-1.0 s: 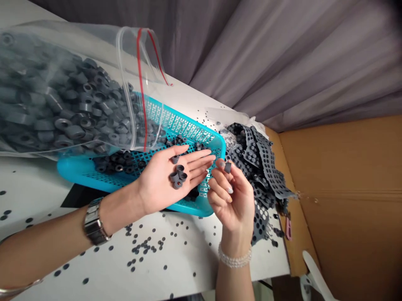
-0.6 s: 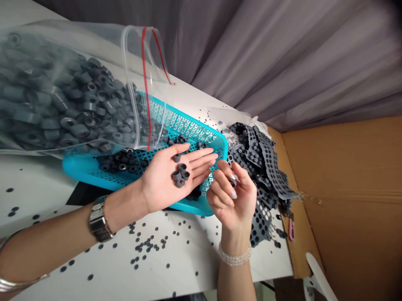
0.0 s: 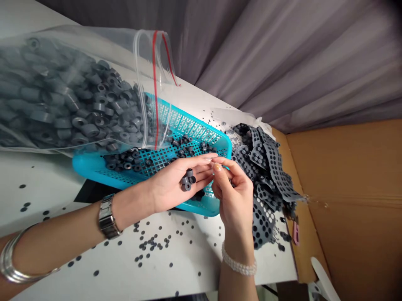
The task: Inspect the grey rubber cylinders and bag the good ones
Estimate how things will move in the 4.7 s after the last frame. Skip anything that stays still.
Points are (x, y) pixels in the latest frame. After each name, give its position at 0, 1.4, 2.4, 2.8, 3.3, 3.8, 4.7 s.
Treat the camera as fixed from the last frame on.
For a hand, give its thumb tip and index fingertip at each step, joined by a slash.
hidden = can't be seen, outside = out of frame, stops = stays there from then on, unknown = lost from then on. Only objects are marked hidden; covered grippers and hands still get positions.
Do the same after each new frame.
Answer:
grey rubber cylinder: hidden hidden (222, 166) (231, 179) hidden hidden hidden
left hand: (209, 161)/(220, 154) (196, 145)/(215, 153) (194, 143)/(216, 150) (195, 143)/(216, 150) (192, 143)/(214, 149) (195, 143)/(214, 150) (198, 147)/(217, 156)
right hand: (216, 165)/(211, 162) (231, 165)/(234, 175) (228, 167)/(229, 176) (228, 166)/(232, 179) (226, 163)/(220, 164) (198, 171)/(200, 169) (206, 174)/(201, 164)

